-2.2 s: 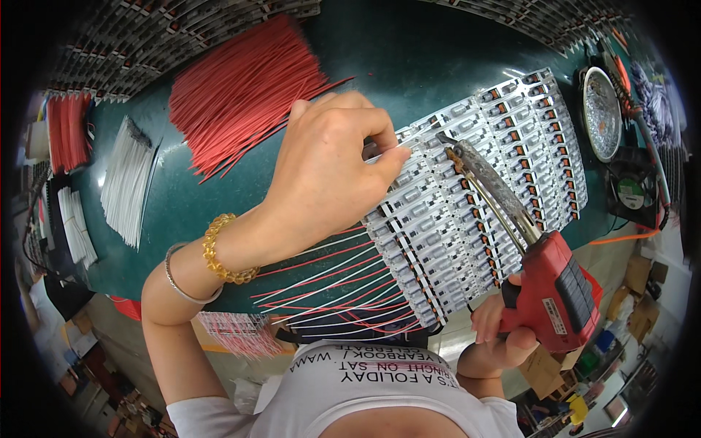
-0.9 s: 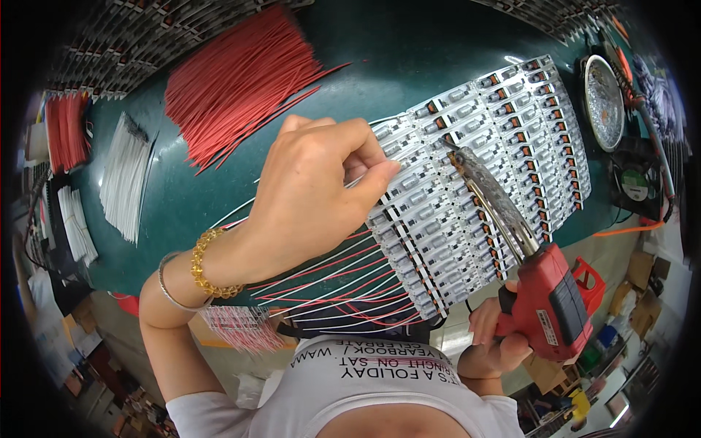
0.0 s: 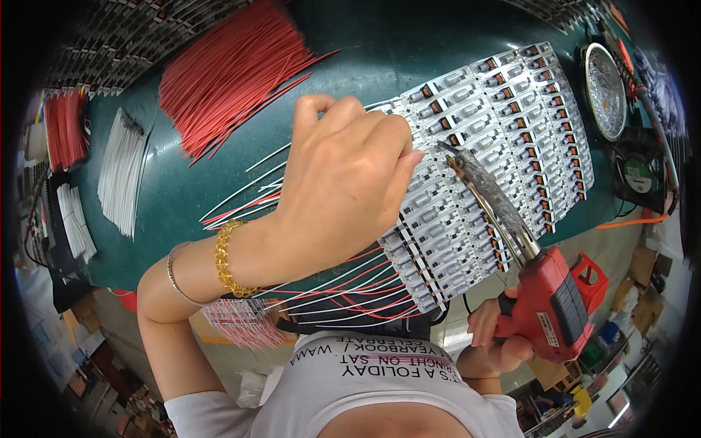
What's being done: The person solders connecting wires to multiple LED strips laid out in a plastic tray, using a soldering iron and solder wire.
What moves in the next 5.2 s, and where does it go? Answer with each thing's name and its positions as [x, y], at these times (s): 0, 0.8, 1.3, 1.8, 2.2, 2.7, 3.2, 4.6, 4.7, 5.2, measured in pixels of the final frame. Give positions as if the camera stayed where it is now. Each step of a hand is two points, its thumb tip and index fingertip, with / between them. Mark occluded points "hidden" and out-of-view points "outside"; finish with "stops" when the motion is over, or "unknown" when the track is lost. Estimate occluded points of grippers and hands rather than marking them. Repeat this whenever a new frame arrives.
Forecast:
red soldering gun: [541, 274] [555, 280] [543, 284] [562, 286] [549, 295] [545, 296] [572, 271] [557, 304] [554, 305] [538, 303]
left hand: [407, 155]/[393, 163] [413, 169]/[405, 172] [412, 171]/[404, 172] [413, 175]/[409, 172] [423, 181]/[423, 184] [427, 177]/[423, 182] [339, 155]/[333, 148] [410, 206]/[397, 210] [416, 205]/[404, 212] [415, 206]/[405, 216]
right hand: [526, 360]/[508, 277] [531, 364]/[514, 279] [520, 360]/[507, 287] [538, 362]/[521, 279] [529, 373]/[512, 290] [521, 366]/[504, 294] [552, 343]/[537, 267] [531, 378]/[520, 297] [528, 378]/[517, 299] [514, 375]/[501, 305]

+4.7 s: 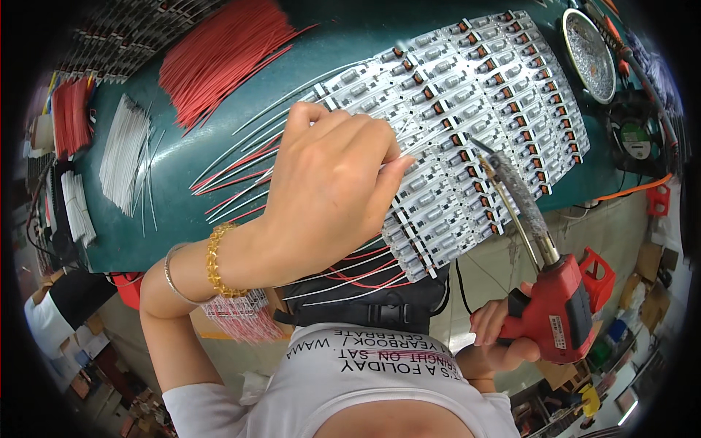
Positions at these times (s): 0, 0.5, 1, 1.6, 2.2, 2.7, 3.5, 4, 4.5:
red soldering gun: [559, 277] [541, 274] [555, 270] [536, 284] [553, 288] [531, 298] [551, 305] [531, 305] [543, 308]
small bunch of white wires: [403, 155] [406, 158] [401, 150] [421, 169] [426, 165] [432, 184] [443, 194] stops
left hand: [395, 162]/[382, 167] [395, 164]/[383, 170] [394, 158]/[383, 162] [407, 173]/[399, 180] [411, 168]/[404, 177] [418, 190]/[410, 198] [426, 194]/[416, 201] [427, 201]/[423, 211] [426, 199]/[422, 209]
right hand: [535, 361]/[518, 274] [518, 357]/[500, 281] [533, 356]/[515, 269] [515, 366]/[502, 290] [523, 370]/[515, 285] [512, 372]/[503, 302] [524, 375]/[515, 297] [512, 374]/[502, 308] [517, 378]/[513, 300]

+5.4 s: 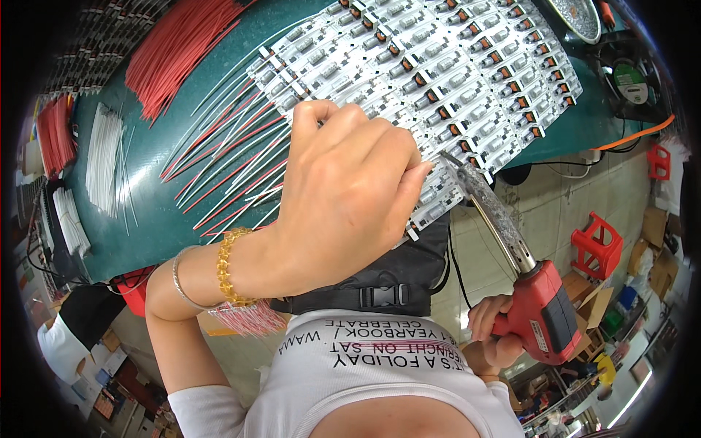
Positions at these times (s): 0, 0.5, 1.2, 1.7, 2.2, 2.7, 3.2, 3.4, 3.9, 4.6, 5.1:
red soldering gun: [536, 283] [541, 285] [533, 283] [543, 287] [554, 294] [533, 293] [547, 296] [550, 300] [531, 304] [555, 285] [557, 238]
small bunch of white wires: [425, 161] [427, 162] [426, 163] [427, 164] [428, 191] [431, 189] [423, 193] [442, 200] [444, 194] [373, 207] hidden
left hand: [412, 165]/[403, 175] [408, 167]/[404, 175] [409, 165]/[407, 176] [409, 165]/[406, 176] [414, 192]/[412, 204] [409, 192]/[407, 206] [414, 191]/[410, 202] [424, 202]/[423, 206] [427, 195]/[424, 205] [337, 219]/[324, 217] [144, 120]/[137, 113]
right hand: [513, 359]/[498, 286] [520, 360]/[510, 280] [513, 354]/[508, 271] [524, 355]/[516, 273] [530, 365]/[523, 286] [513, 364]/[507, 287] [525, 365]/[518, 284] [523, 370]/[518, 292] [502, 370]/[497, 301] [524, 358]/[520, 275] [541, 314]/[524, 231]

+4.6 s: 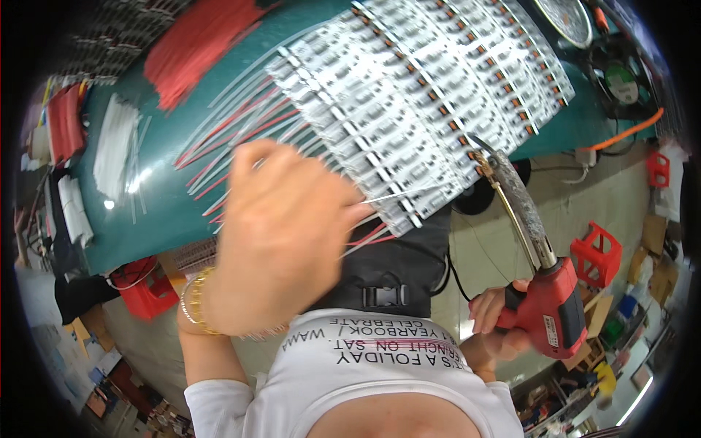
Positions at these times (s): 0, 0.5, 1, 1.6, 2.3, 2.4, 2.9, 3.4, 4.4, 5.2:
red soldering gun: [553, 280] [553, 232] [557, 196] [526, 115] [517, 125] [517, 123] [545, 138] [517, 151] [541, 165] [526, 169]
small bunch of red wires: hidden hidden [220, 32] [309, 41] [318, 38] [318, 38] [328, 41] [315, 59] [345, 56] [346, 57]
left hand: [344, 210]/[332, 206] [161, 111]/[154, 104] [224, 29]/[214, 37] [314, 45]/[297, 48] [317, 44]/[302, 49] [317, 44]/[302, 49] [313, 51]/[299, 52] [325, 60]/[307, 61] [339, 67]/[322, 72] [342, 67]/[325, 72]
right hand: [526, 353]/[519, 273] [541, 306]/[522, 228] [544, 281]/[525, 191] [553, 209]/[494, 151] [525, 218]/[486, 161] [526, 214]/[486, 159] [553, 244]/[499, 169] [523, 248]/[487, 190] [547, 266]/[500, 188] [524, 265]/[495, 190]

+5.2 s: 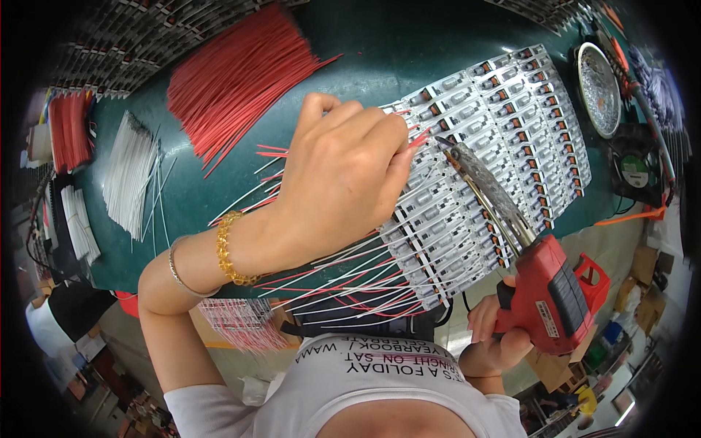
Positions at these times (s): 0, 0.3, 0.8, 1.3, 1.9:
red soldering gun: [539, 264] [555, 271] [529, 274] [542, 277] [545, 294]
small bunch of red wires: [412, 143] [423, 159] [423, 157] [425, 155] [431, 174]
left hand: [404, 151]/[391, 159] [406, 162]/[399, 169] [414, 164]/[402, 172] [417, 164]/[405, 171] [423, 180]/[412, 184]
right hand: [524, 344]/[509, 267] [535, 353]/[512, 273] [509, 348]/[501, 285] [521, 353]/[509, 275] [527, 373]/[508, 291]

